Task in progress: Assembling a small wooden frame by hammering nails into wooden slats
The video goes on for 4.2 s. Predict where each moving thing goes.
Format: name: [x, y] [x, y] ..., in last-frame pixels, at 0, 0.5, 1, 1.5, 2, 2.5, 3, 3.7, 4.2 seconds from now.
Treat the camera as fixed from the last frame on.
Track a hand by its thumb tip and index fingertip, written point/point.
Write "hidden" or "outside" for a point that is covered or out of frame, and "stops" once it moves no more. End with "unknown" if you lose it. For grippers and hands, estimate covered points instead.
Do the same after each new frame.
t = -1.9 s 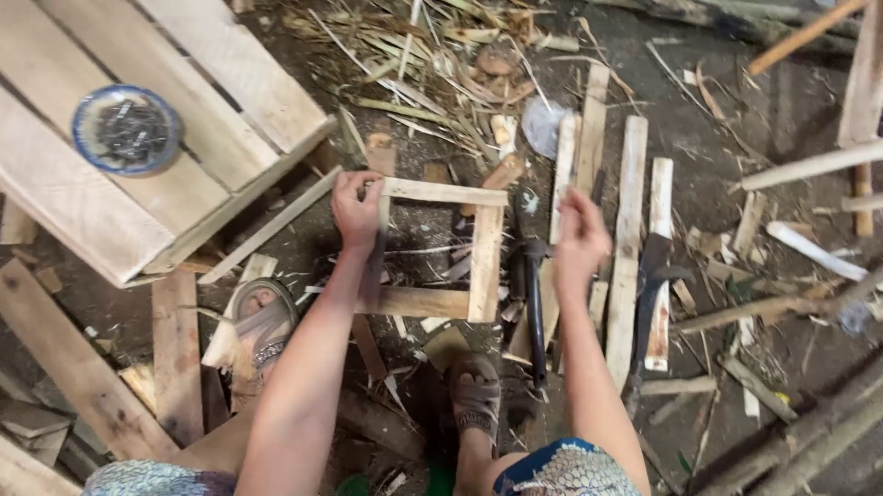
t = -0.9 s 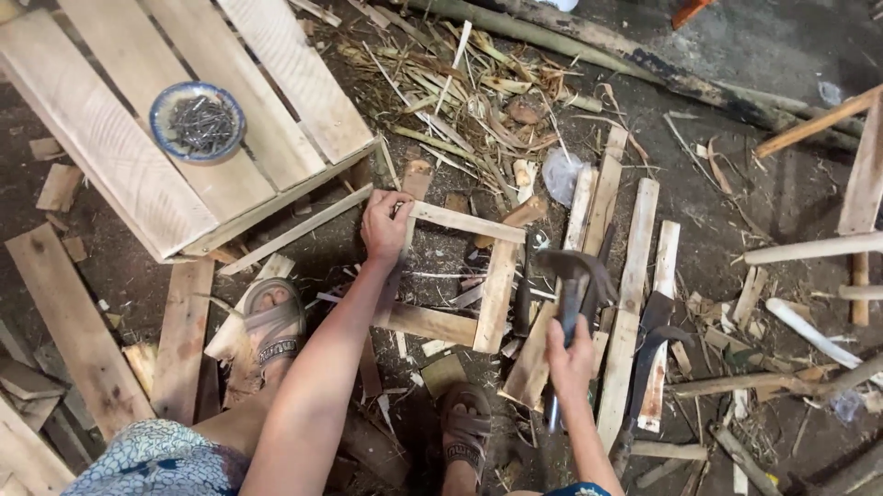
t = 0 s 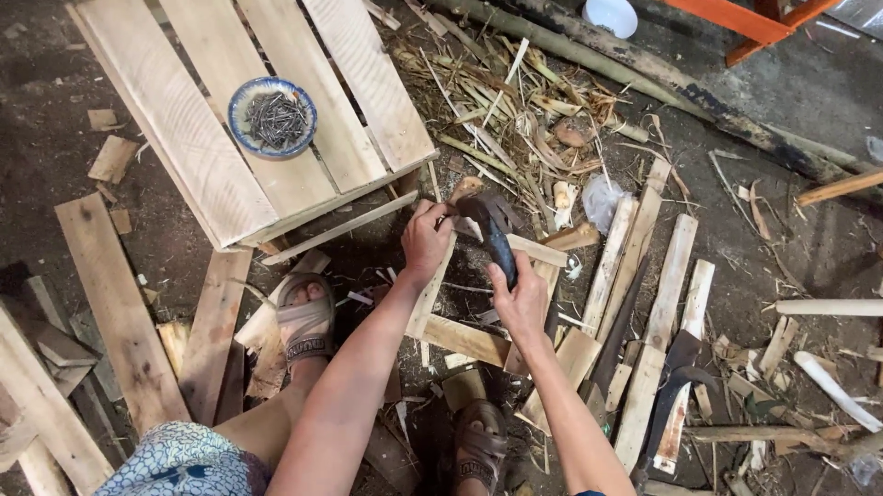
left hand: [449, 220]/[451, 214] [450, 220]/[451, 213] [451, 223]/[449, 220] [452, 221]/[454, 214] [451, 220]/[450, 214] [448, 219]/[449, 216] [449, 217]/[450, 212] [455, 220]/[452, 233] [447, 221]/[455, 232]

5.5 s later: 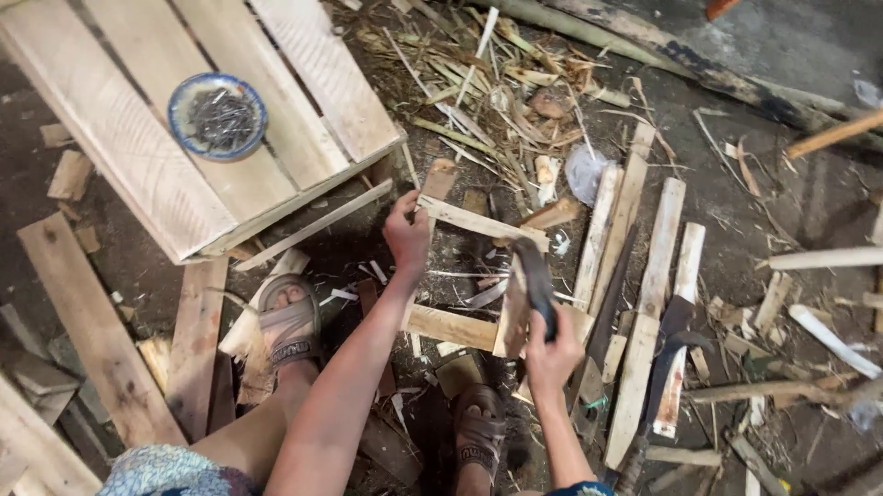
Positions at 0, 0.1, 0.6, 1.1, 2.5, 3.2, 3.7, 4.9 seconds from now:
claw hammer with dark handle: [539, 289] [589, 325] [590, 369] [586, 400] [586, 400] [564, 397] [574, 414] [409, 233]
left hand: [424, 210]/[418, 192] [421, 212]/[417, 199] [416, 214]/[417, 196] [423, 214]/[421, 201] [430, 211]/[427, 207] [425, 213]/[426, 208] [426, 208]/[427, 208] [431, 209]/[434, 211]
right hand: [530, 311]/[543, 301] [570, 341]/[577, 333] [572, 340]/[593, 325] [512, 231]/[520, 209] [534, 260]/[534, 245] [556, 366]/[572, 373] [584, 366]/[587, 367] [447, 228]/[455, 202]

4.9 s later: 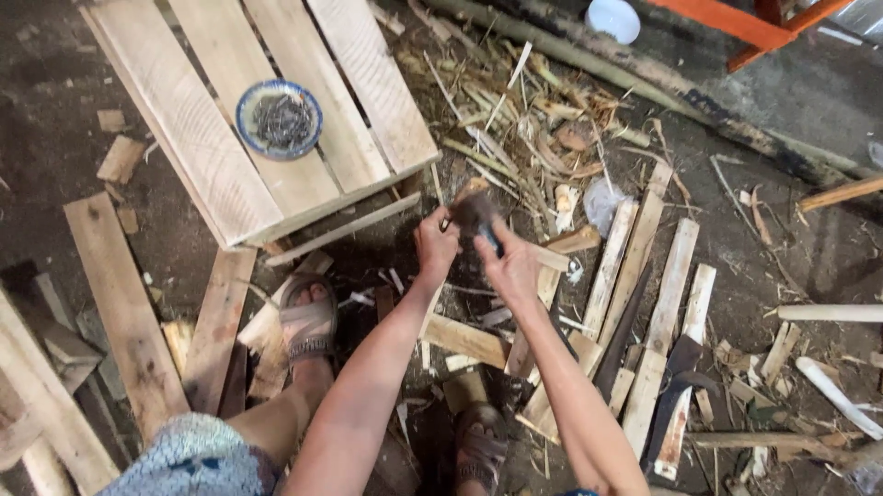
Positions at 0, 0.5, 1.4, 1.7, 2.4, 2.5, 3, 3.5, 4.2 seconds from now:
claw hammer with dark handle: [487, 234] [504, 228] [502, 230] [499, 235] [496, 230] [500, 232] [503, 223] [495, 228] [500, 229]
left hand: [455, 222]/[459, 225] [455, 226]/[457, 226] [457, 221]/[460, 222] [452, 224]/[455, 219] [448, 225]/[455, 208] [451, 225]/[456, 208] [451, 222]/[455, 207] [450, 224]/[455, 207] [449, 229]/[441, 206]
right hand: [473, 241]/[483, 217] [479, 238]/[483, 223] [483, 235]/[492, 215] [480, 239]/[484, 226] [477, 240]/[482, 223] [481, 236]/[481, 236] [494, 232]/[492, 218] [478, 239]/[487, 219] [480, 237]/[487, 211]

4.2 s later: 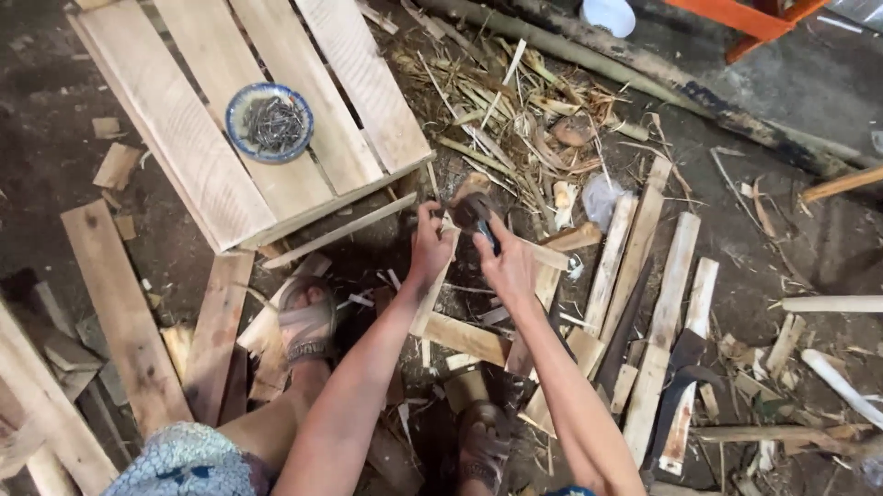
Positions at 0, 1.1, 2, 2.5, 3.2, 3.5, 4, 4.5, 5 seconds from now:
claw hammer with dark handle: [486, 231] [568, 392] [572, 362] stops
small wooden slat frame: [481, 293] [476, 286] [475, 284] [476, 282] [473, 278] stops
left hand: [447, 231]/[439, 209] [426, 258]/[414, 246] [513, 376]/[511, 329] [512, 369]/[508, 322] [513, 315]/[511, 285] [574, 255]/[547, 195] [571, 242]/[565, 219] [518, 255]/[529, 234] [515, 254]/[530, 233]
right hand: [478, 240]/[484, 213] [566, 369]/[587, 359] [553, 243]/[554, 232] [556, 239]/[561, 226] [521, 278]/[520, 273] [518, 282]/[520, 275] [524, 281]/[524, 277] [525, 285]/[525, 280] [527, 283]/[531, 274]

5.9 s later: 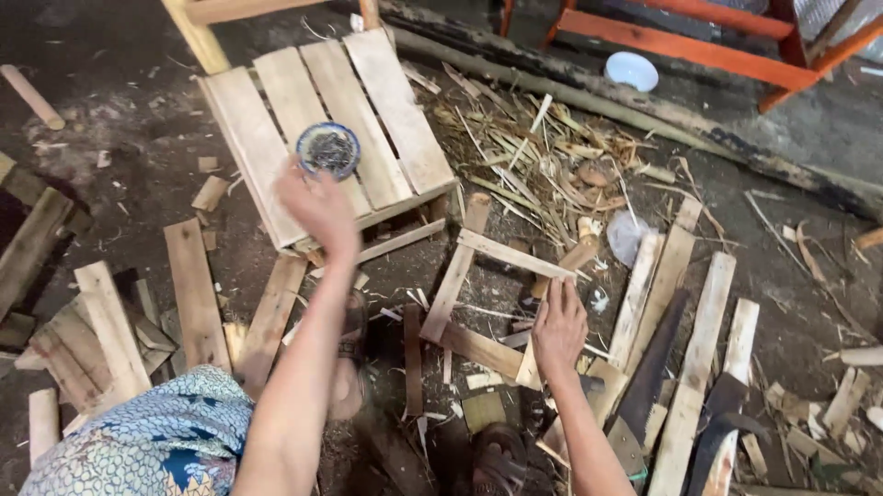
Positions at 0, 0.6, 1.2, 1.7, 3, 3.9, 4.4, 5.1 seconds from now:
blue-rimmed bowl of nails: [328, 150] [353, 174] [552, 346] [610, 414] [606, 424] [606, 420] [606, 420] [602, 413]
left hand: [322, 169]/[304, 156] [324, 189]/[323, 173] [522, 347]/[529, 313] [581, 408]/[601, 370] [586, 416]/[598, 372] [582, 412]/[597, 376] [582, 414]/[598, 377] [577, 409]/[594, 372]
right hand: [543, 305]/[554, 279] [545, 312]/[553, 285] [664, 342]/[654, 323] [641, 392]/[635, 383] [600, 380]/[613, 394] [602, 394]/[597, 385] [615, 405]/[603, 393] [613, 405]/[600, 386]

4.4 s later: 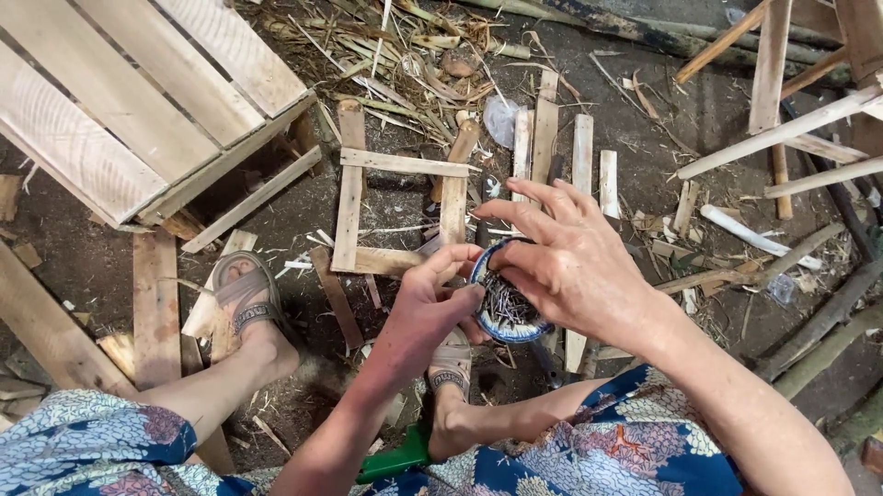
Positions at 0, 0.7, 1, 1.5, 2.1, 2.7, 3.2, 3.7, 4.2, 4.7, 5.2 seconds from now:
right hand: [517, 275]/[504, 268] [516, 276]/[501, 263] [500, 279]/[503, 274] [503, 265]/[513, 269] [513, 271]/[513, 268] [523, 261]/[522, 258] [502, 257]/[508, 263] [520, 252]/[515, 256] [513, 264]/[512, 264] [518, 263]/[519, 266] [500, 280]/[512, 278]

